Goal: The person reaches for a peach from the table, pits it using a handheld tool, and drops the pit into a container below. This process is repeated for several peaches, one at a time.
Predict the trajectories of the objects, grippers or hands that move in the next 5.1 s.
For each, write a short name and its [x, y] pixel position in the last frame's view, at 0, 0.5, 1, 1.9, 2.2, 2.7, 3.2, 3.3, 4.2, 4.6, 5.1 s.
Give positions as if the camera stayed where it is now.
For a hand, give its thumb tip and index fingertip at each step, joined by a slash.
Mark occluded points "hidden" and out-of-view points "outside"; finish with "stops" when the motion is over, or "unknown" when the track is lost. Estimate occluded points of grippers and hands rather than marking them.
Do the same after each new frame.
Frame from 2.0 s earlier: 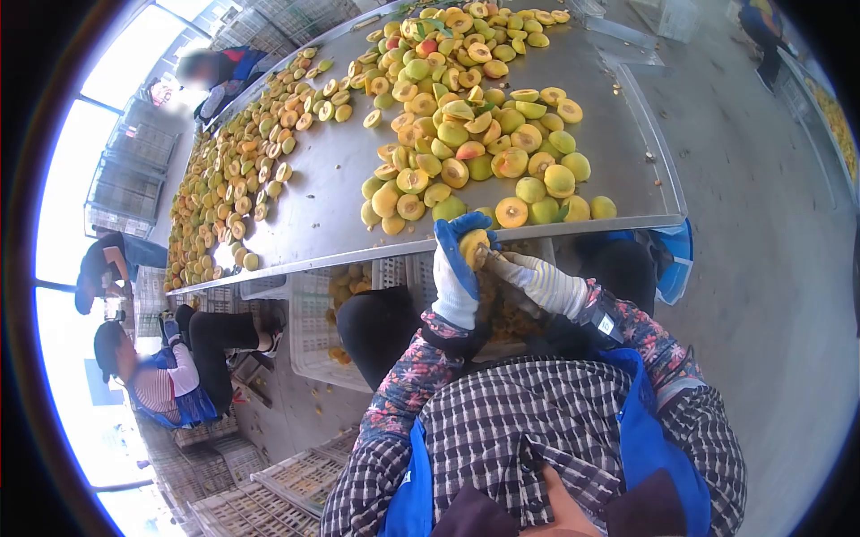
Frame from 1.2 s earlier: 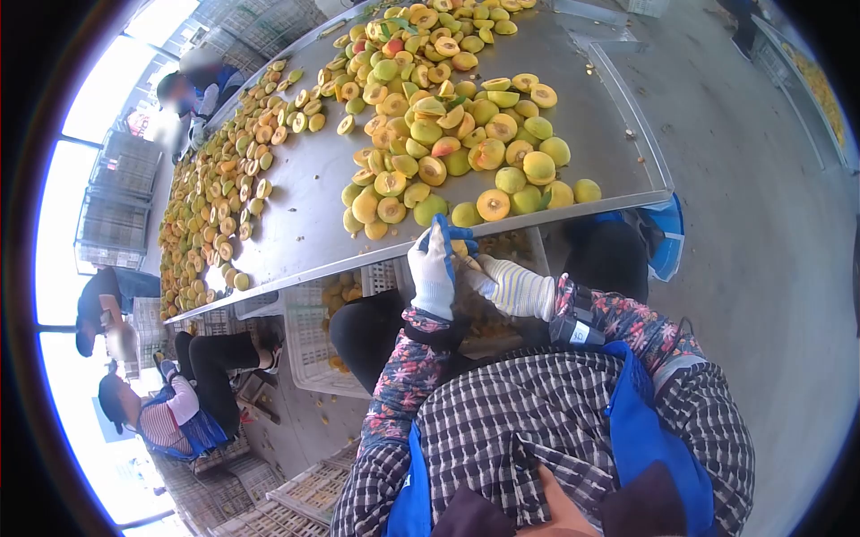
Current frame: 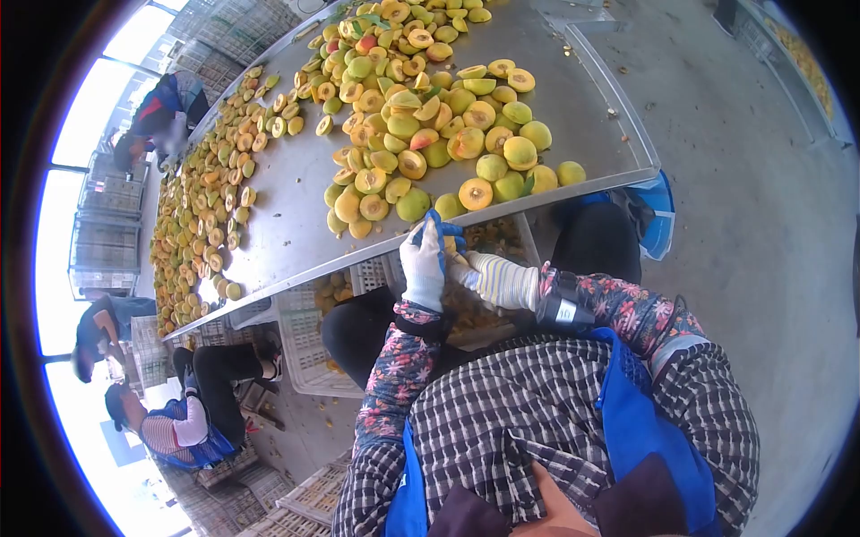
small metal pitting tool: [457, 258] [462, 262] [462, 265] [459, 268] [461, 269] [467, 260] [472, 257] [476, 252] [475, 263] [468, 262] [477, 273]
yellow peach half: [450, 246] [454, 250] [452, 252] [452, 254] [458, 256] [458, 244] [460, 243] [460, 240] [467, 249] [460, 248] [364, 267]
left hand: [426, 215]/[449, 225] [439, 214]/[455, 229] [436, 217]/[459, 238] [420, 222]/[456, 237] [438, 220]/[465, 237] [449, 245]/[456, 216] [450, 242]/[457, 215] [454, 242]/[463, 214] [452, 220]/[473, 231] [430, 219]/[460, 227] [325, 254]/[347, 237]
right hand: [453, 267]/[452, 267] [456, 275]/[452, 254] [456, 276]/[454, 282] [459, 282]/[458, 287] [465, 268]/[470, 292] [471, 261]/[471, 280] [474, 256]/[472, 277] [482, 253]/[470, 263] [473, 276]/[462, 271] [474, 277]/[465, 276] [479, 291]/[478, 274]

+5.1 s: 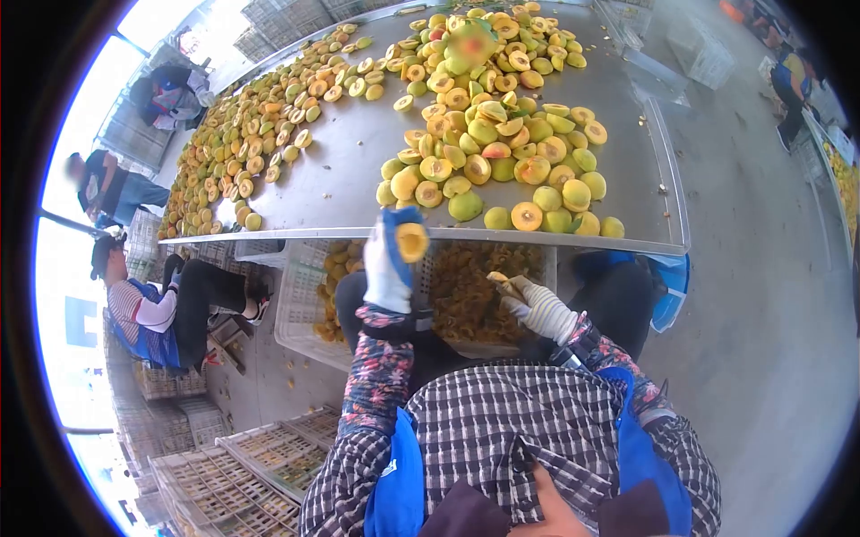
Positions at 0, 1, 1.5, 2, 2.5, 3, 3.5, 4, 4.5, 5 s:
orange-yellow peach half: [527, 216] [530, 215] [493, 195] [473, 282] hidden hidden hidden [482, 300] [487, 306] [491, 301]
left hand: [381, 215]/[405, 209] [542, 220]/[533, 189] [501, 203]/[497, 176] [487, 269]/[486, 262] [503, 285]/[500, 266] [501, 286]/[502, 274] [499, 282]/[498, 270] [488, 269]/[497, 271] [493, 281]/[497, 276] [493, 277]/[499, 277]
right hand: [504, 303]/[506, 288] [510, 278]/[515, 291] [518, 269]/[516, 292] [509, 283]/[518, 278] [514, 288]/[525, 280] [516, 289]/[527, 284] [513, 289]/[524, 283] [516, 286]/[525, 276] [516, 295]/[523, 280] [515, 295]/[520, 283]

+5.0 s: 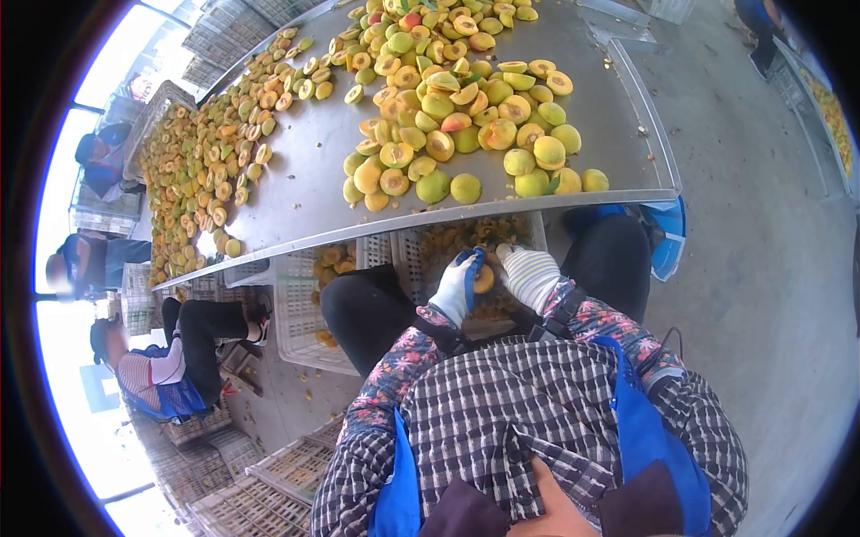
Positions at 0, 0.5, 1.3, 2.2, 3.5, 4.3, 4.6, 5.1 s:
small metal pitting tool: [493, 258] [496, 248] [511, 256] [478, 261] [469, 264] [470, 272] [472, 269] [489, 270]
orange-yellow peach half: [481, 278] [473, 271] [454, 267] [466, 253] [458, 254] [470, 259] [471, 255] [324, 258]
left hand: [477, 254]/[484, 252] [475, 251]/[479, 239] [434, 242]/[448, 246] [427, 230]/[462, 231] [418, 224]/[459, 234] [448, 215]/[475, 239] [448, 212]/[473, 235] [298, 237]/[311, 233]
right hand: [502, 269]/[505, 255] [494, 259]/[507, 244] [510, 269]/[514, 252] [479, 270]/[494, 262] [470, 284]/[479, 272] [475, 268]/[473, 294] [476, 267]/[468, 279] [490, 282]/[497, 271]

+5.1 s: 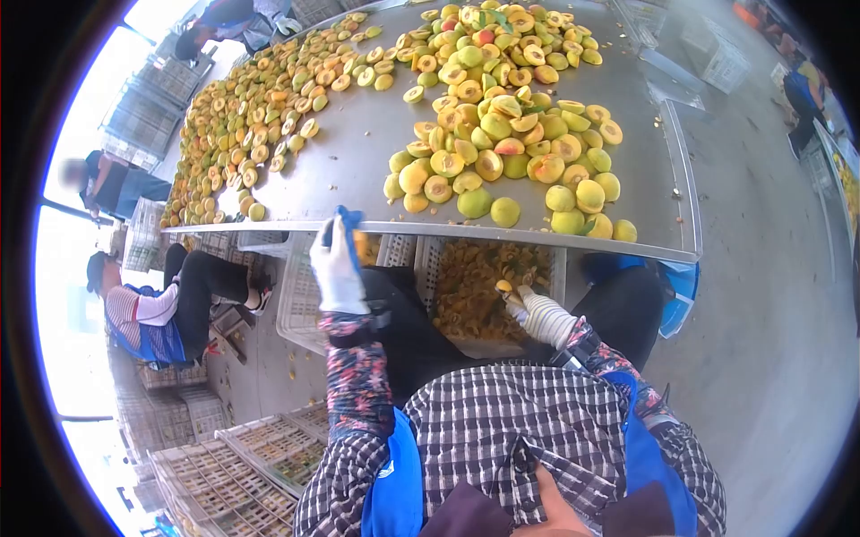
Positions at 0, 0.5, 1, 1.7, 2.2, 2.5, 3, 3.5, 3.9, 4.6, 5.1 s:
small metal pitting tool: [511, 294] [521, 289] [516, 273] [510, 263] [499, 268] [504, 271] [496, 270] [499, 275] [501, 282] [499, 294] [513, 296]
small green-skinned peach half: [505, 211] [509, 201] [474, 205] [491, 253] [491, 255] [490, 261] [489, 260] [492, 264] [493, 273] [376, 245] hidden
left hand: [340, 218]/[353, 217] [523, 211]/[506, 192] [460, 184]/[481, 180] [475, 231]/[501, 228] [473, 233]/[495, 235] [490, 233]/[506, 241] [474, 227]/[496, 240] [487, 225]/[510, 250] [498, 231]/[509, 258] [369, 209]/[385, 221] [495, 206]/[479, 181]
right hand: [510, 305]/[517, 296] [522, 301]/[525, 293] [518, 290]/[520, 266] [512, 283]/[521, 267] [495, 295]/[504, 284] [510, 294]/[518, 279] [496, 294]/[504, 280] [499, 299]/[498, 284] [504, 291]/[495, 303] [506, 308]/[506, 298] [510, 312]/[516, 294]

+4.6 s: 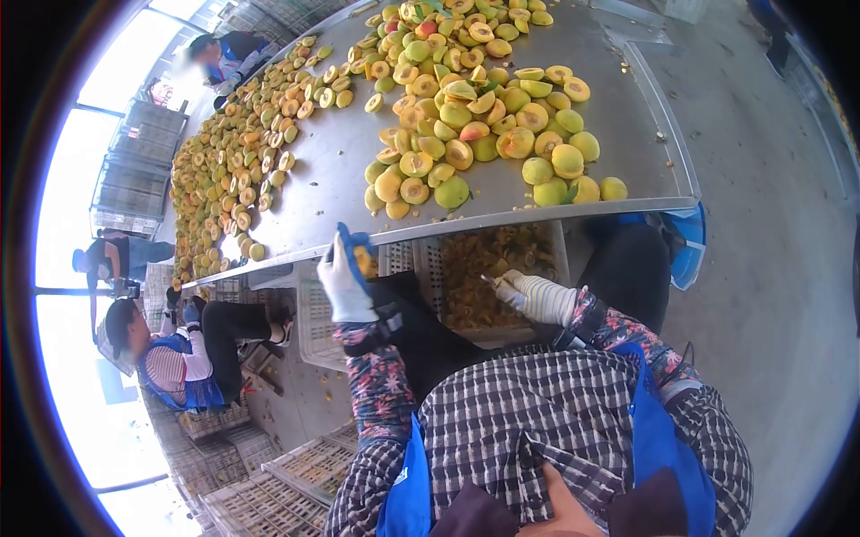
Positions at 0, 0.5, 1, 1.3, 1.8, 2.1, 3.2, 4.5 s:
small metal pitting tool: [493, 282] [510, 280] [500, 265] [496, 248] [506, 245] [502, 252] [490, 264] [487, 270]
large green-skinned peach half: [451, 192] [456, 187] [439, 192] [470, 241] [485, 240] [480, 248] [488, 251] [460, 250]
left hand: [343, 230]/[363, 236] [469, 195]/[449, 173] [419, 180]/[434, 169] [440, 218]/[473, 216] [471, 234]/[480, 214] [485, 242]/[484, 222] [464, 222]/[486, 229] [432, 226]/[458, 223]
right hand: [502, 295]/[502, 284] [510, 296]/[514, 277] [503, 283]/[505, 262] [499, 265]/[503, 250] [503, 263]/[515, 252] [505, 269]/[519, 256] [498, 268]/[490, 285] [498, 273]/[497, 299]

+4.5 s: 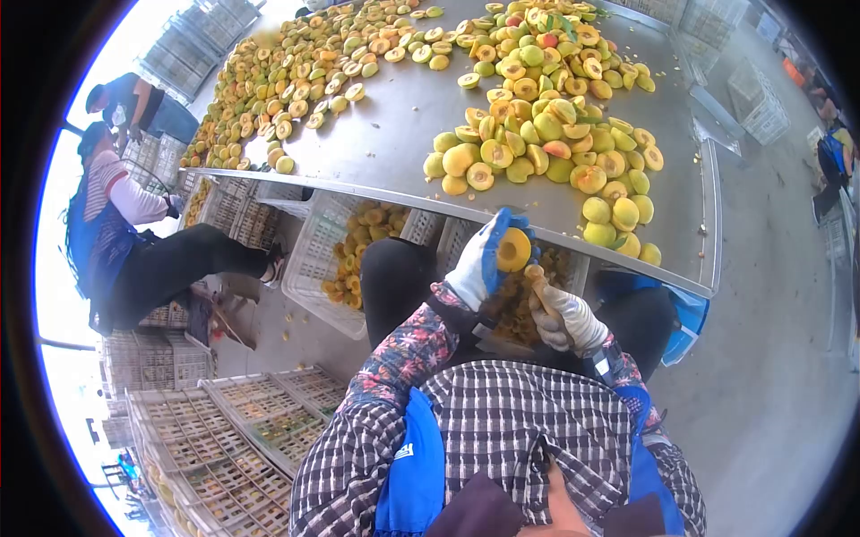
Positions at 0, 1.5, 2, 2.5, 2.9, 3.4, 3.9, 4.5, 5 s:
small metal pitting tool: [536, 278] [552, 271] [548, 274] [542, 271] [545, 280] [538, 279] [535, 280] [543, 274] [529, 302]
pale yellow peach half: [480, 176] [507, 208] [527, 250] [535, 257] [536, 260] [533, 264] [532, 270] [512, 251] hidden
left hand: [502, 216]/[523, 225] [502, 198]/[503, 193] [515, 225]/[535, 228] [536, 244]/[548, 248] [526, 224]/[544, 245] [518, 226]/[542, 251] [537, 232]/[547, 257] [502, 212]/[515, 229] [416, 154]/[402, 145]
right hand: [547, 285]/[533, 308] [544, 286]/[545, 275] [541, 284]/[549, 274] [537, 288]/[543, 279] [533, 288]/[540, 273] [531, 290]/[530, 282] [542, 284]/[531, 307] [549, 283]/[536, 301] [528, 312]/[535, 302]

